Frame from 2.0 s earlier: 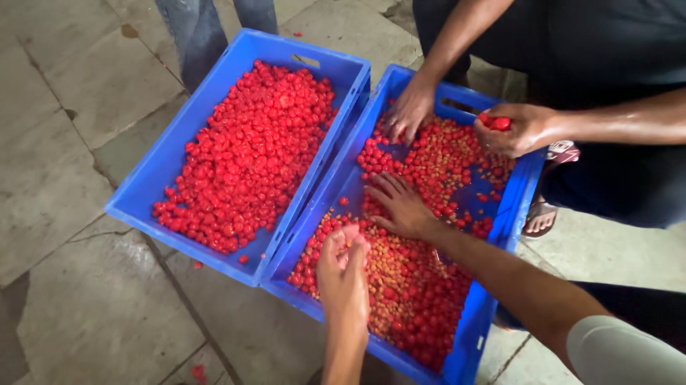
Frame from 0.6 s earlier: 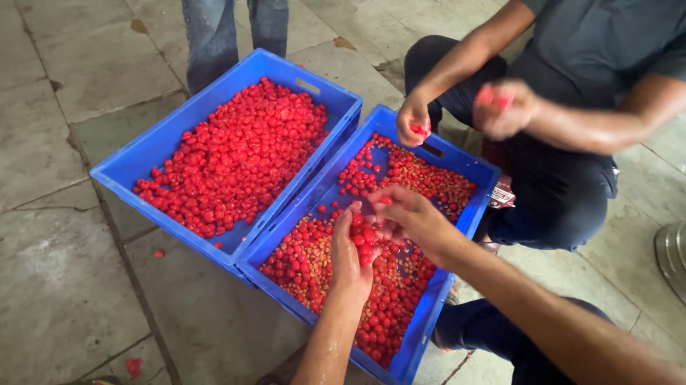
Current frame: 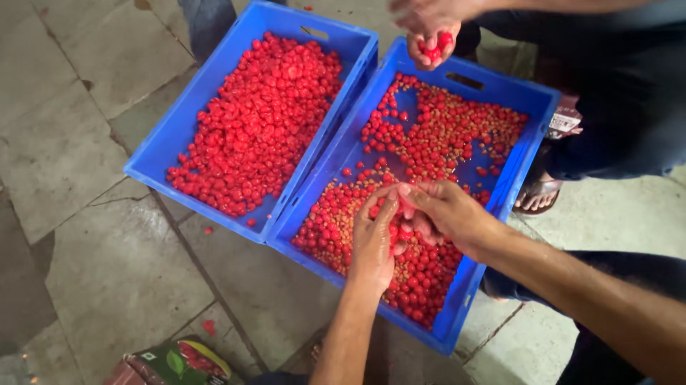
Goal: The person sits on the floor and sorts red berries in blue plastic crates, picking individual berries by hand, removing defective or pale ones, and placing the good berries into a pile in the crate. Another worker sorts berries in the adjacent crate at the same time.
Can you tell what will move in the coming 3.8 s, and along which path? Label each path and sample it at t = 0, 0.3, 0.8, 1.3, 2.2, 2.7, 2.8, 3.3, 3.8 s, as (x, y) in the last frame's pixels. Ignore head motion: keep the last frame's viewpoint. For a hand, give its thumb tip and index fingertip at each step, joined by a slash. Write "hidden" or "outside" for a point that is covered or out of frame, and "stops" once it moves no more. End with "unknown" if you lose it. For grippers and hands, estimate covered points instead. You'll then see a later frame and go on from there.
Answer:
handful of red berries: (394, 227) (392, 226) (391, 227) (387, 218) (384, 217) (388, 219) (390, 218) (384, 218) (381, 222)
left hand: (394, 196)/(402, 191) (393, 199)/(395, 198) (377, 198)/(389, 197) (385, 195)/(390, 191) (378, 194)/(380, 193) (401, 203)/(398, 201) (407, 205)/(401, 200) (386, 199)/(390, 193) (384, 198)/(388, 189)
right hand: (408, 187)/(409, 216) (416, 199)/(404, 212) (390, 218)/(391, 198) (399, 189)/(403, 207) (401, 176)/(400, 198) (395, 186)/(389, 193) (397, 180)/(397, 195) (400, 190)/(384, 188) (393, 190)/(398, 207)

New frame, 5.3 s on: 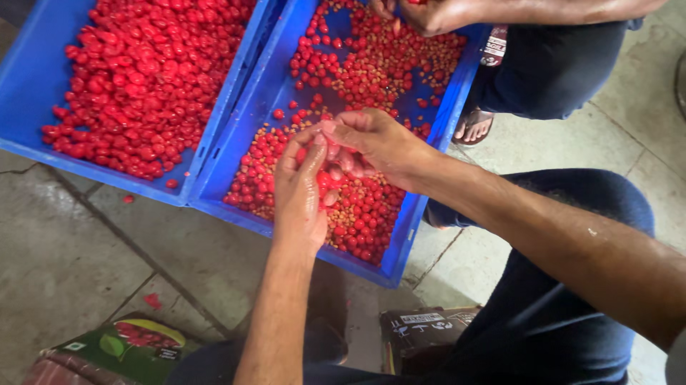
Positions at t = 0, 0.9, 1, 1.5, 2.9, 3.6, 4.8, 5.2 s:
handful of red berries: (322, 169) (320, 178) (317, 175) (323, 176) (307, 169) (324, 174) stops
left hand: (322, 139)/(326, 130) (311, 137)/(322, 119) (299, 134)/(316, 118) (316, 140)/(322, 134) (282, 136)/(303, 127) (313, 144)/(316, 140) (307, 143)/(314, 135) (293, 138)/(308, 122)
right hand: (327, 125)/(332, 150) (321, 135)/(313, 143) (323, 127)/(334, 148) (326, 127)/(336, 156) (323, 120)/(329, 148) (328, 132)/(327, 156) (335, 133)/(322, 143) (323, 119)/(342, 145)

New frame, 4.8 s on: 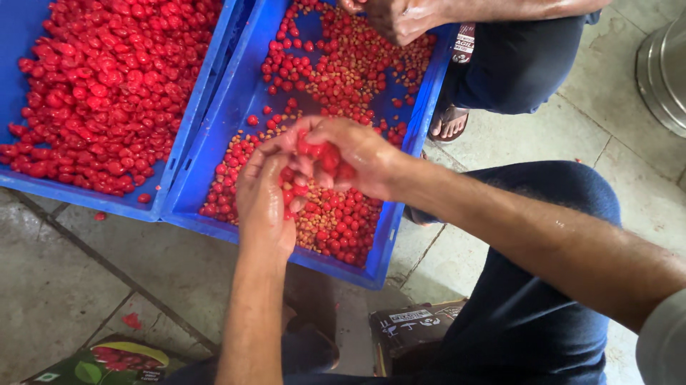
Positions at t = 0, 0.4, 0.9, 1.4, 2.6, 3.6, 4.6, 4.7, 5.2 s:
handful of red berries: (308, 171) (305, 173) (301, 176) (302, 178) (300, 165) (320, 165) (313, 168) (314, 169) (304, 185)
left hand: (283, 147)/(290, 138) (268, 142)/(282, 125) (288, 144)/(297, 139) (291, 149)/(298, 141) (278, 145)/(293, 141) (294, 149)/(299, 149) (295, 151)/(297, 148) (295, 154)/(298, 148) (284, 148)/(295, 117)
right hand: (310, 135)/(298, 146) (296, 121)/(318, 147) (294, 125)/(306, 156) (295, 131)/(306, 160) (298, 128)/(300, 158) (314, 112)/(308, 152) (303, 140)/(307, 160) (306, 142)/(308, 157) (297, 149)/(295, 168)

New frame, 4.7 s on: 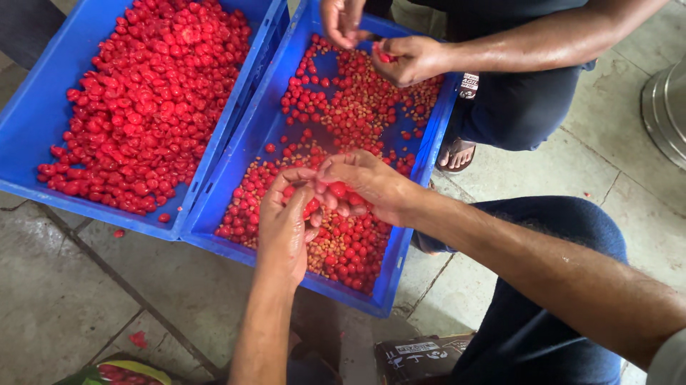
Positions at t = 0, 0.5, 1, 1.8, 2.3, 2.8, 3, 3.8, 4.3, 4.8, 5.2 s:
handful of red berries: (328, 197) (318, 211) (325, 202) (318, 201) (334, 205) (336, 203) stops
left hand: (311, 182)/(314, 176) (302, 177)/(313, 149) (308, 181)/(313, 173) (284, 185)/(300, 158) (303, 183)/(309, 179) (311, 184)/(320, 175) (308, 183)/(315, 177) (306, 179)/(315, 173) (276, 188)/(280, 170) (300, 175)/(304, 169) (315, 179)/(318, 180)
right hand: (322, 172)/(323, 186) (314, 178)/(310, 195) (316, 174)/(322, 194) (323, 149)/(334, 173) (315, 172)/(320, 193) (318, 169)/(322, 193) (324, 175)/(323, 189) (317, 169)/(323, 190) (324, 169)/(328, 202) (316, 172)/(323, 193) (329, 173)/(324, 189)

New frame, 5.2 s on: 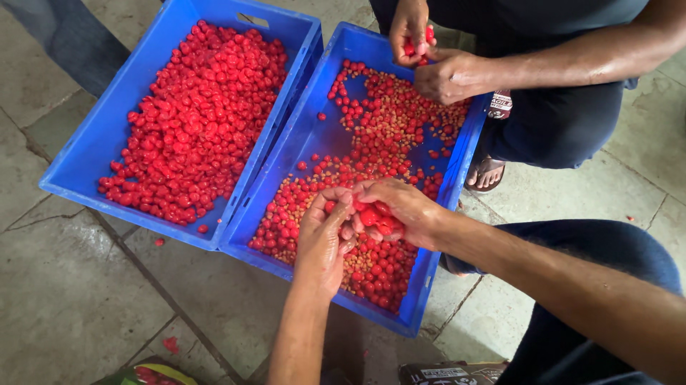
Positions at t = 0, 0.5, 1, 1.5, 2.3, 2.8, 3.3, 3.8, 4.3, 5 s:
handful of red berries: (371, 217) (363, 222) (368, 215) (371, 229) (369, 212) (375, 213) (367, 223) (363, 227) (364, 231) (362, 219)
left hand: (347, 197)/(350, 197) (329, 194)/(341, 177) (343, 196)/(350, 190) (348, 218)/(355, 170) (338, 197)/(346, 190) (320, 194)/(333, 178) (333, 198)/(343, 191) (342, 208)/(343, 204) (336, 205)/(331, 174) (338, 208)/(338, 202)
right hand: (361, 191)/(355, 206) (352, 202)/(342, 204) (356, 190)/(356, 207) (346, 207)/(357, 225) (352, 189)/(352, 205) (353, 178)/(361, 192) (343, 192)/(345, 213) (344, 190)/(349, 217) (337, 202)/(340, 221) (352, 195)/(353, 208)

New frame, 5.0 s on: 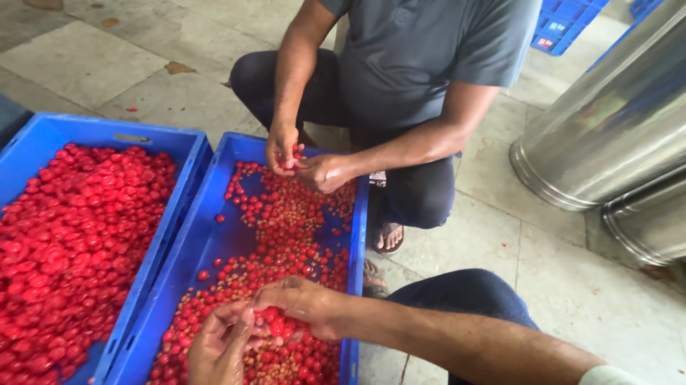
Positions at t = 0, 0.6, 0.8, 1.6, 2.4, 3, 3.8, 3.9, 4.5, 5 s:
handful of red berries: (274, 321) (245, 229) (100, 132) hidden hidden hidden hidden hidden hidden hidden
handful of red berries: hidden hidden hidden hidden (266, 273) (239, 303) (233, 315) (241, 323) (237, 337) (214, 341)
left hand: (248, 315)/(248, 307) (252, 299)/(255, 292) (245, 296)/(245, 289) (236, 310)/(230, 306) (243, 312)/(247, 308) (200, 309)/(227, 283) (206, 295)/(224, 280) (218, 294)/(229, 283) (219, 313)/(227, 303) (193, 317)/(210, 299)
right hand: (255, 301)/(259, 314) (236, 185)/(232, 217) (54, 105)/(77, 105) (244, 285)/(239, 260) (260, 284)/(249, 271) (239, 262)/(231, 274) (243, 284)/(243, 288) (236, 296)/(240, 303) (236, 303)/(246, 325) (231, 312)/(243, 321)

